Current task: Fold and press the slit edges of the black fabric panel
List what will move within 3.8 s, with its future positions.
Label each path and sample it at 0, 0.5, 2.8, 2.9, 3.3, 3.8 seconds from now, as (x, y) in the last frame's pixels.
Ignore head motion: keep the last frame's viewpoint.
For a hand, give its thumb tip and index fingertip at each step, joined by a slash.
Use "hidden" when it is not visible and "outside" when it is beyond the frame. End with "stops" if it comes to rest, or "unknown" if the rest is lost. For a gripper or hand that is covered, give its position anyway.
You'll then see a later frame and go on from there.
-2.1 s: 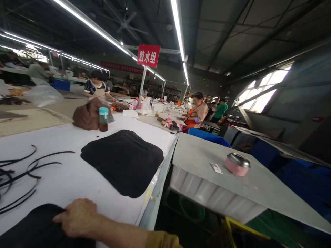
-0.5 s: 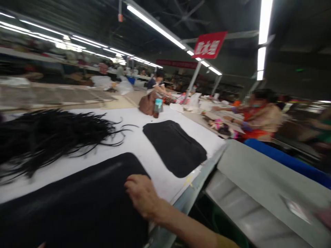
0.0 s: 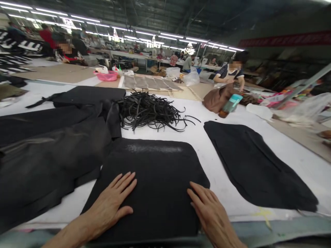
black fabric panel with slit: (150, 189) (150, 196) (153, 183) (146, 188) (144, 192) (141, 191)
left hand: (128, 208)/(136, 181) (122, 218)/(131, 189) (114, 197)/(124, 190) (126, 168)/(132, 167) (140, 153)/(137, 157) (140, 150)/(137, 155)
right hand: (198, 200)/(190, 189) (205, 192)/(202, 184) unknown

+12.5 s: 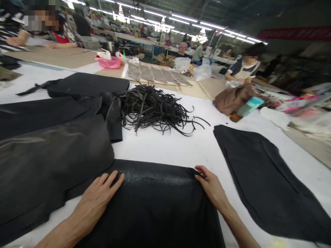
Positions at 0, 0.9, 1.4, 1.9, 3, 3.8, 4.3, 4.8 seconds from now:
black fabric panel with slit: (155, 210) (155, 196) hidden hidden (150, 212) stops
thin black strip: hidden hidden (180, 131) (165, 150) (159, 164) (157, 182) stops
right hand: (200, 175)/(196, 168) (194, 180)/(194, 184) (190, 141)/(187, 137) (172, 158)/(171, 161) (190, 170)/(186, 170) (190, 184)/(193, 194) (188, 183)/(193, 196) (189, 183)/(194, 197)

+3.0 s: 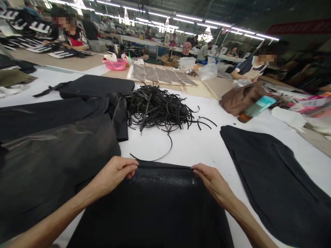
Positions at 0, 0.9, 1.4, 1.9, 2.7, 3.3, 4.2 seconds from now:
thin black strip: (164, 164) (162, 182) stops
left hand: (137, 165)/(135, 175) (130, 176)/(125, 182) (127, 176)/(125, 181) (126, 177)/(124, 181) (124, 179)/(129, 179) (124, 194)/(146, 183) (131, 192)/(153, 181)
right hand: (196, 171)/(191, 171) (195, 186)/(200, 195) (194, 184)/(199, 198) (195, 185)/(201, 200) (195, 185)/(199, 195) (197, 185)/(198, 193) (196, 185)/(202, 192)

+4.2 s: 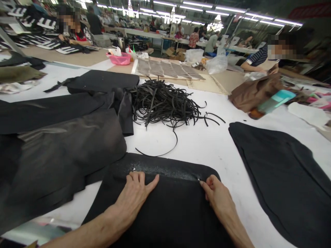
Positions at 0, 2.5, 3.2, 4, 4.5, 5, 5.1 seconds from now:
thin black strip: (167, 153) hidden (173, 170) (171, 170) (171, 170) (169, 170) (167, 169)
left hand: (137, 185)/(158, 175) (146, 159)/(145, 155) (134, 166)/(134, 169) (131, 165)/(132, 168) (132, 165)/(132, 167) (131, 164)/(129, 165) (131, 164)/(131, 164)

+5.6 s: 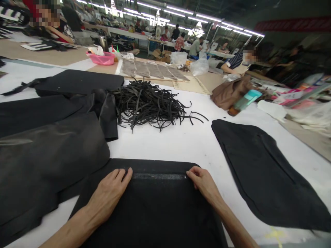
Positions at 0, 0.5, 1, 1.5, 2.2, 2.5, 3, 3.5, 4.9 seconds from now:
black fabric panel with slit: (153, 208) (153, 208) (153, 208) (153, 208) (153, 208) (153, 208) (153, 208) (147, 207) (151, 215)
thin black strip: (158, 172) (159, 172) (159, 172) (156, 172) (153, 172) (148, 171) (148, 171) (148, 171) (153, 166)
left hand: (116, 183)/(131, 171) (116, 183)/(134, 171) (115, 184)/(131, 172) (126, 191)/(140, 171) (124, 185)/(139, 173) (97, 187)/(116, 175) (120, 200)/(138, 188) (161, 239)/(168, 203) (172, 189)/(179, 177)
right hand: (189, 172)/(190, 178) (189, 172)/(191, 179) (189, 172)/(193, 177) (178, 176)/(170, 169) (176, 187)/(166, 175) (186, 189)/(178, 173) (177, 184)/(168, 170) (157, 167)/(160, 165) (178, 162)/(177, 163)

